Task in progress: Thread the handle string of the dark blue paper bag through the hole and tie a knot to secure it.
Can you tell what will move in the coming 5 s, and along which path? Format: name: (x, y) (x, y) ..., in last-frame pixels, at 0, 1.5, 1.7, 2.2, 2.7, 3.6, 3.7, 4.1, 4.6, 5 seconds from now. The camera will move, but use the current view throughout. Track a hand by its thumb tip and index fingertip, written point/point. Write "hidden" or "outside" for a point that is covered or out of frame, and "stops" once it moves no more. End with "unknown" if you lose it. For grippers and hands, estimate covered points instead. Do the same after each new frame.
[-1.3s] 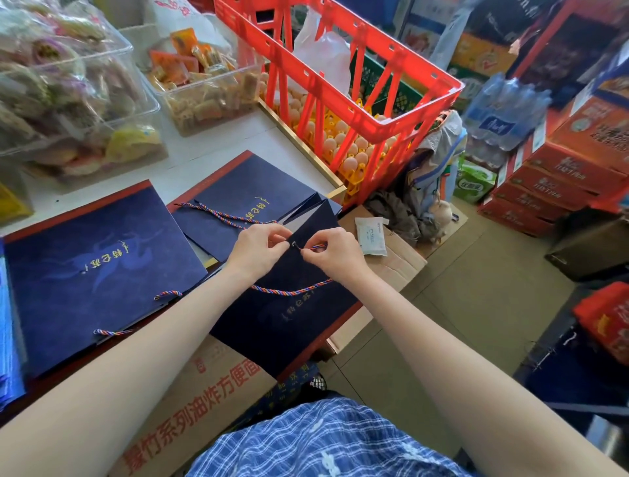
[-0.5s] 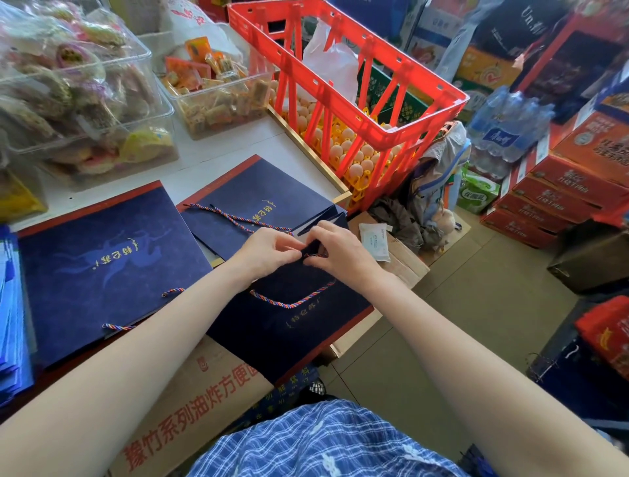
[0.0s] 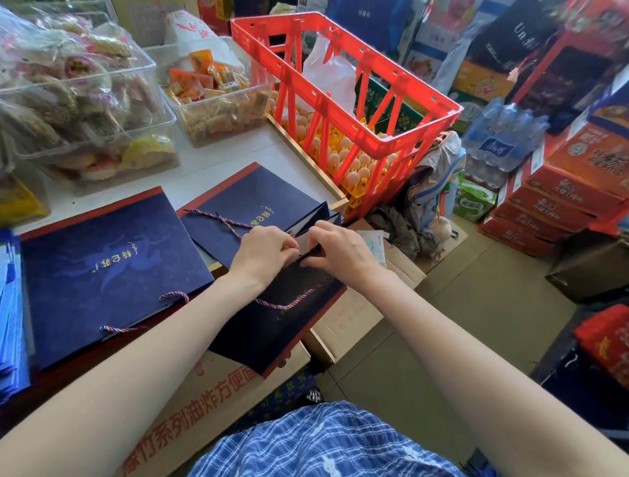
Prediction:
dark blue paper bag: (277, 307) (330, 264) (334, 264) (376, 269) (404, 275) (268, 295) (254, 307) (260, 326) (258, 337) (264, 337)
twisted multicolour handle string: (287, 306) (351, 273) (350, 269) (362, 271) (392, 268) hidden hidden hidden hidden hidden
twisted multicolour handle string: (233, 229) (294, 257) (293, 280) (323, 281) (332, 287) (266, 318) (255, 332) (314, 276) (340, 278) (299, 335)
left hand: (293, 244)/(293, 244) (305, 242)/(303, 255) (330, 268)/(314, 275) (360, 231)/(362, 233) (386, 205)/(387, 216) (302, 240)/(288, 252) (297, 245)/(270, 260) (276, 270)/(260, 284) (274, 278)/(280, 272) (281, 275)/(307, 269)
right hand: (300, 259)/(311, 246) (337, 220)/(346, 220) (346, 222)/(352, 222) (370, 218)/(367, 212) (419, 253)/(414, 246) (303, 279)/(325, 262) (269, 306)/(292, 288) (370, 269)/(369, 270) (443, 230)/(446, 227) (334, 287)/(325, 283)

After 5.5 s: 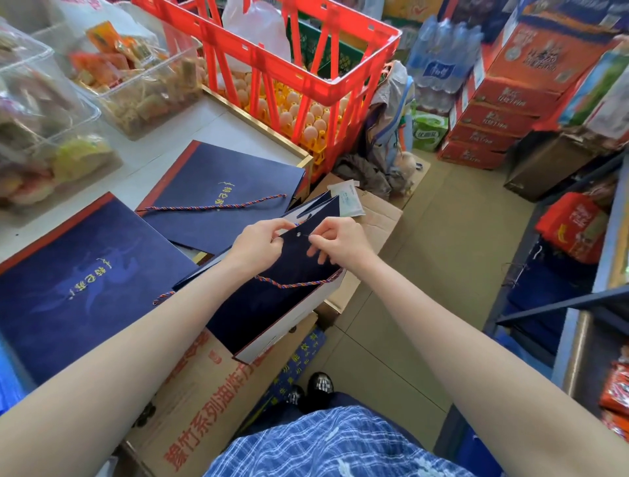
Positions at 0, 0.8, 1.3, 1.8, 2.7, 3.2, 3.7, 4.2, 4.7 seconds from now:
dark blue paper bag: (270, 290) (277, 290) (275, 304) (278, 283) (285, 287) (283, 285) (288, 277) (293, 282) (290, 282)
twisted multicolour handle string: hidden hidden (268, 280) (260, 266) hidden hidden hidden hidden hidden
twisted multicolour handle string: (303, 284) (296, 293) (305, 296) (319, 294) (308, 289) (315, 283) (312, 276) (310, 274) (315, 274)
left hand: (276, 233)/(295, 221) (284, 235)/(306, 231) (308, 235)/(310, 238) (292, 228)/(295, 231) (317, 231)/(317, 244) (313, 232)/(313, 236) (314, 230)/(312, 227) (307, 224)/(308, 224) (313, 229)/(312, 226)
right hand: (312, 237)/(312, 241) (313, 239)/(311, 239) (318, 246)/(312, 234) (333, 247)/(327, 247) (301, 242)/(310, 237) (314, 233)/(311, 233) (315, 222)/(310, 216) (311, 225)/(306, 222) (318, 225)/(310, 225)

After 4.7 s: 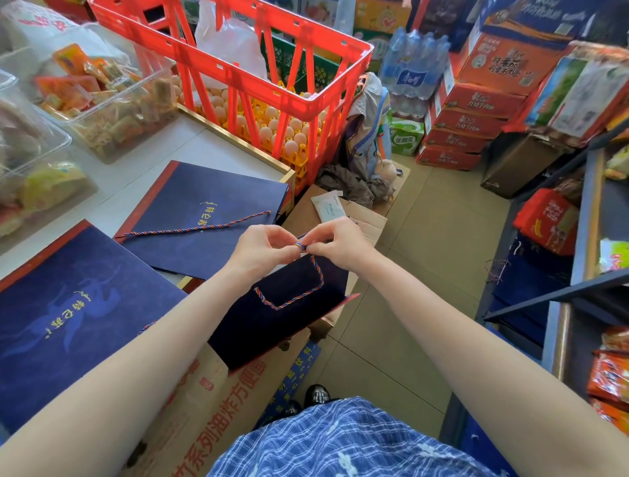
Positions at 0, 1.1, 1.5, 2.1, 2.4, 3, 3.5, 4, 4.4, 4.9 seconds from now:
dark blue paper bag: (280, 305) (276, 312) (279, 319) (316, 323) (336, 328) (328, 316) (280, 320) (277, 311) (279, 317) (272, 310)
twisted multicolour handle string: hidden hidden (273, 301) (286, 308) (314, 333) (303, 327) (271, 308) (263, 291) (262, 297) (262, 305)
twisted multicolour handle string: (305, 294) (302, 300) (310, 311) (338, 292) (341, 303) (349, 326) (323, 321) (314, 317) (311, 315) (315, 293)
left hand: (300, 249)/(299, 246) (300, 251)/(301, 253) (301, 256)/(302, 259) (313, 253)/(315, 242) (337, 281)/(319, 260) (306, 276)/(297, 271) (283, 259)/(285, 257) (294, 241)/(300, 253) (299, 247)/(298, 251) (302, 256)/(300, 256)
right hand: (305, 245)/(296, 245) (304, 255)/(300, 241) (304, 260)/(304, 255) (320, 260)/(315, 256) (319, 261)/(324, 259) (326, 249)/(327, 250) (304, 256)/(304, 241) (302, 250)/(304, 250) (303, 251)/(304, 252) (305, 253)/(311, 243)

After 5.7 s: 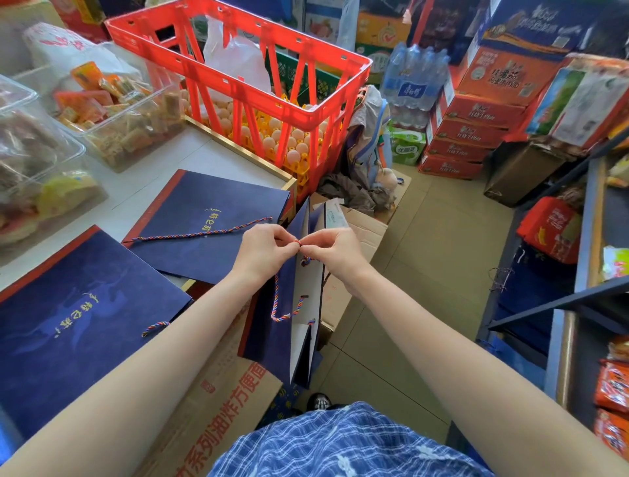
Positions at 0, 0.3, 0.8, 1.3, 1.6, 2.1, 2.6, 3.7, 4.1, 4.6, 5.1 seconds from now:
dark blue paper bag: (287, 305) (285, 304) (282, 302) (288, 307) (288, 309) (292, 309) (291, 306) (294, 303) (292, 295) (279, 285) (253, 313)
twisted multicolour handle string: (275, 305) (272, 303) (271, 307) (275, 309) (275, 311) (276, 311) (276, 308) (280, 322) (267, 296) (249, 273) (272, 249)
twisted multicolour handle string: (322, 283) (323, 282) (318, 269) (323, 268) (321, 265) hidden hidden (300, 255) (305, 254) (311, 254) (284, 306)
left hand: (297, 242)/(295, 241) (301, 247)/(297, 246) (287, 246)/(287, 244) (295, 245)/(279, 231) (298, 244)/(295, 239) (293, 243)/(294, 232) (292, 243)/(283, 234) (286, 258)/(288, 266) (271, 242)/(277, 242) (245, 237)/(259, 239) (258, 271)/(268, 287)
right hand: (299, 247)/(297, 243) (300, 245)/(298, 241) (294, 244)/(288, 243) (299, 239)/(297, 238) (297, 238)/(294, 236) (299, 241)/(292, 235) (291, 246)/(298, 233) (298, 237)/(296, 227) (302, 264)/(292, 253) (279, 304)/(267, 296) (267, 271)/(263, 273)

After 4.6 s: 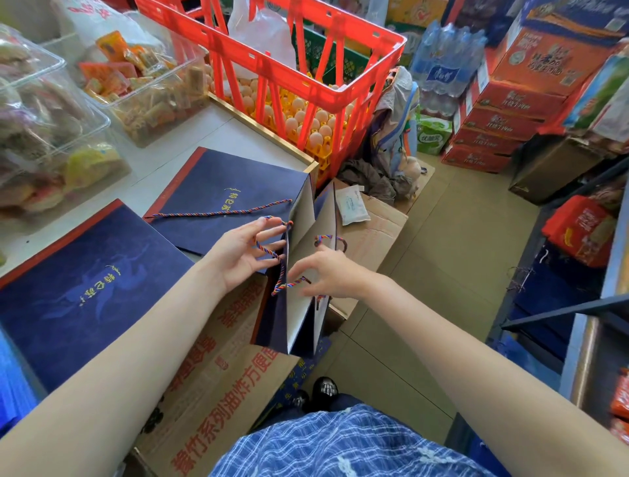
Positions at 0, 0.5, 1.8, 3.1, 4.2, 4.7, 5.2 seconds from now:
dark blue paper bag: (300, 270) (273, 297) (265, 275) (259, 295) (257, 292) (260, 285) (264, 282)
twisted multicolour handle string: (270, 256) (296, 233) (270, 207) (267, 224) (267, 248) (274, 231) (281, 223)
twisted multicolour handle string: (334, 241) (304, 292) (302, 279) (290, 299) (299, 297) (301, 287) (310, 273)
left hand: (268, 219)/(282, 222) (280, 255)/(290, 272) (264, 238)/(262, 236) (256, 253)/(254, 244) (267, 243)/(265, 248) (271, 238)/(266, 240) (281, 245)/(274, 240)
right hand: (298, 289)/(287, 281) (290, 255)/(285, 257) (272, 239)/(263, 237) (255, 254)/(254, 244) (268, 244)/(265, 241) (278, 239)/(276, 236) (290, 221)/(283, 222)

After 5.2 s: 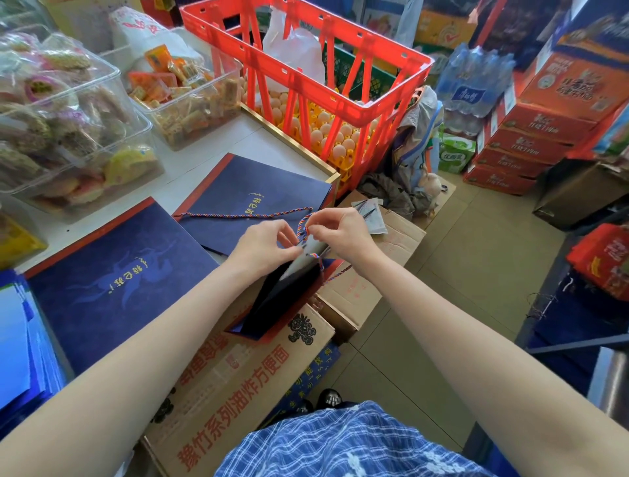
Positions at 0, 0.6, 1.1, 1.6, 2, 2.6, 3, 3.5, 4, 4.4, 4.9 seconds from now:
dark blue paper bag: (283, 283) (287, 294) (287, 293) (288, 282) (295, 266) (290, 276) (283, 281) (284, 281) (321, 325) (321, 325) (318, 321)
twisted multicolour handle string: (303, 228) (315, 238) (318, 235) (304, 217) (292, 202) (315, 220) (314, 220) hidden hidden hidden hidden
twisted multicolour handle string: (327, 278) (319, 305) (322, 301) (320, 289) (310, 251) (311, 275) (313, 276) (316, 277) (360, 372) (360, 372) (375, 368)
left hand: (302, 249)/(295, 244) (273, 260)/(276, 257) (276, 256)/(282, 254) (308, 253)/(310, 265) (301, 241)/(297, 245) (296, 238)/(292, 238) (300, 238)/(300, 245) (302, 242)/(305, 235) (292, 292)/(296, 289) (320, 332)/(328, 334) (346, 400)/(349, 361)
right hand: (311, 227)/(305, 228) (295, 272)/(296, 277) (306, 276)/(298, 277) (302, 240)/(299, 236) (310, 239)/(309, 233) (308, 246)/(300, 247) (303, 244)/(299, 240) (299, 243)/(304, 235) (370, 309)/(368, 300) (361, 329)/(356, 319) (363, 382)/(364, 370)

